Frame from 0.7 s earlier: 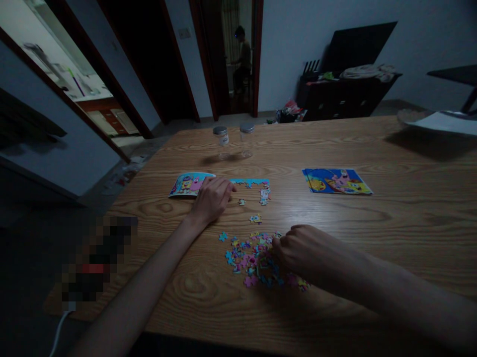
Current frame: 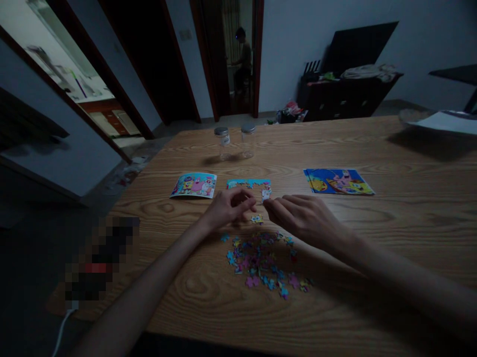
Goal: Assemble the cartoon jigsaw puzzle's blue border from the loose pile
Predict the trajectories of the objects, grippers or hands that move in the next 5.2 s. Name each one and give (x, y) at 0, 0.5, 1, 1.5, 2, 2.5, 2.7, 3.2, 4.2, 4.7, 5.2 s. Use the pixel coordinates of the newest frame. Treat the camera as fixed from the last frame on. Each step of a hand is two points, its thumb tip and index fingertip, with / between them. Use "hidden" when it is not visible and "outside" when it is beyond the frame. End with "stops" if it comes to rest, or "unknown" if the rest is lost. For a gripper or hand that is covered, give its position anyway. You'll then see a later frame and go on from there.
light blue patterned puzzle piece: hidden hidden (257, 207) (256, 210) (244, 198) (238, 201) stops
left hand: (256, 200)/(253, 202) (262, 210)/(260, 206) (258, 213)/(253, 205) (259, 220)/(257, 207) (247, 202)/(240, 196) (241, 205)/(235, 200) (239, 206)/(235, 199) (236, 202)/(236, 199) stops
right hand: (274, 209)/(273, 214) (273, 211)/(270, 216) (265, 212)/(265, 208) (266, 211)/(263, 211) (267, 211)/(257, 204) (261, 218)/(245, 207) (257, 223)/(242, 207) (257, 226)/(242, 207) (257, 228)/(242, 209) (257, 225)/(242, 204) (256, 223)/(242, 204)

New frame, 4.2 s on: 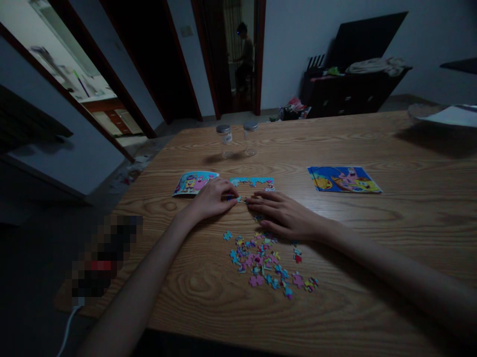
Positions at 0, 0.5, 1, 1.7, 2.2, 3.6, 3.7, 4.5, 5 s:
left hand: (236, 200)/(237, 197) (235, 200)/(236, 195) (237, 201)/(236, 197) (241, 201)/(242, 197) (243, 202)/(244, 197) (233, 185)/(230, 196) (233, 184)/(228, 198) (241, 194)/(234, 205) (241, 194)/(234, 204)
right hand: (261, 227)/(245, 208) (260, 224)/(245, 202) (260, 222)/(245, 203) (261, 219)/(248, 205) (261, 217)/(250, 207) (267, 212)/(256, 211) (269, 211)/(258, 211) (238, 242)/(238, 238) (237, 240)/(237, 238)

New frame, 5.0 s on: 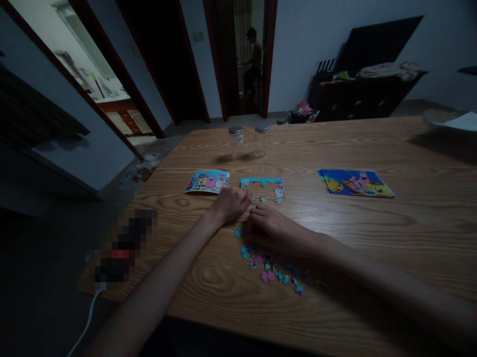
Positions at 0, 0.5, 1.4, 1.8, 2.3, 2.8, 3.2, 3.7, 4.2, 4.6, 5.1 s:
yellowish puzzle piece: hidden (258, 208) (257, 198) stops
left hand: (252, 193)/(244, 203) (249, 188)/(244, 194) (253, 203)/(248, 197) (247, 200)/(248, 196) stops
right hand: (249, 237)/(248, 235) (266, 207)/(262, 207) (263, 198)/(258, 197) (259, 197)/(253, 202) (256, 202)/(259, 199) (261, 199)/(255, 198) (259, 200)/(259, 198) stops

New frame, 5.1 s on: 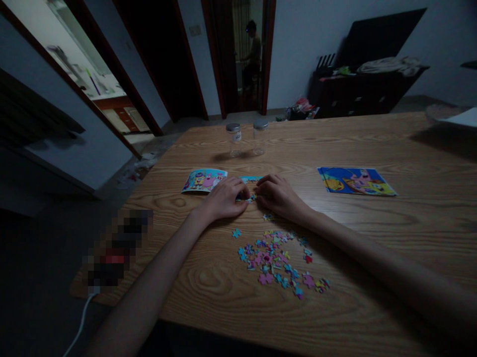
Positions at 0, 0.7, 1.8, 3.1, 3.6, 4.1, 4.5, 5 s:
right hand: (259, 196)/(257, 195) (256, 197)/(255, 195) (255, 198)/(254, 196) (264, 194)/(252, 196) (264, 195)/(251, 196) (262, 195)/(250, 196) (264, 192)/(254, 195) (269, 190)/(262, 192)

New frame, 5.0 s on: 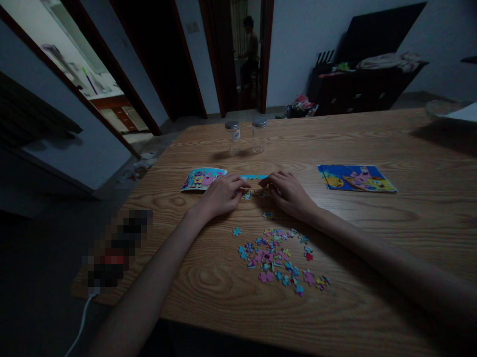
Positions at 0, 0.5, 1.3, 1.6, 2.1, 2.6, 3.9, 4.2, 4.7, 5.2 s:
red puzzle piece: (309, 256) (309, 256) (309, 256) (309, 256) (309, 256) (309, 253) (310, 247) (308, 244) (252, 198) (241, 188)
left hand: (241, 191)/(251, 189) (240, 189)/(247, 189) (240, 192)/(252, 191) (244, 191)/(252, 193) (242, 189)/(247, 196) (242, 190)/(248, 197) (235, 185)/(240, 191) (223, 176)/(233, 178) (232, 183)/(239, 185) (233, 184)/(241, 183)
right hand: (269, 189)/(262, 190) (265, 196)/(261, 195) (302, 209)/(294, 214) (312, 243)/(306, 237) (316, 240)/(313, 241) (322, 257)/(314, 259) (328, 260)/(323, 260) (321, 254)/(322, 256) (251, 198)/(253, 203) (242, 191)/(244, 194)

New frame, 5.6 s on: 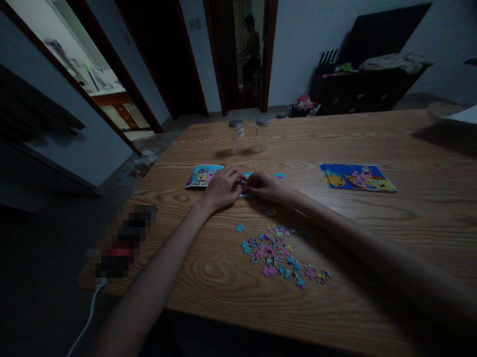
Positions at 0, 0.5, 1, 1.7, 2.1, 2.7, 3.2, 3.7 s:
left hand: (239, 186)/(245, 181) (244, 192)/(249, 181) (246, 193)/(249, 180) (239, 190)/(247, 180) (240, 189)/(247, 180) (240, 189)/(249, 181) (242, 188)/(249, 182) (246, 191)/(250, 182)
right hand: (246, 188)/(246, 191) (246, 189)/(244, 190) (257, 193)/(250, 195) (256, 206)/(247, 204) (254, 208)/(247, 205) (253, 202)/(244, 198) (248, 194)/(250, 193) (247, 196)/(248, 192)

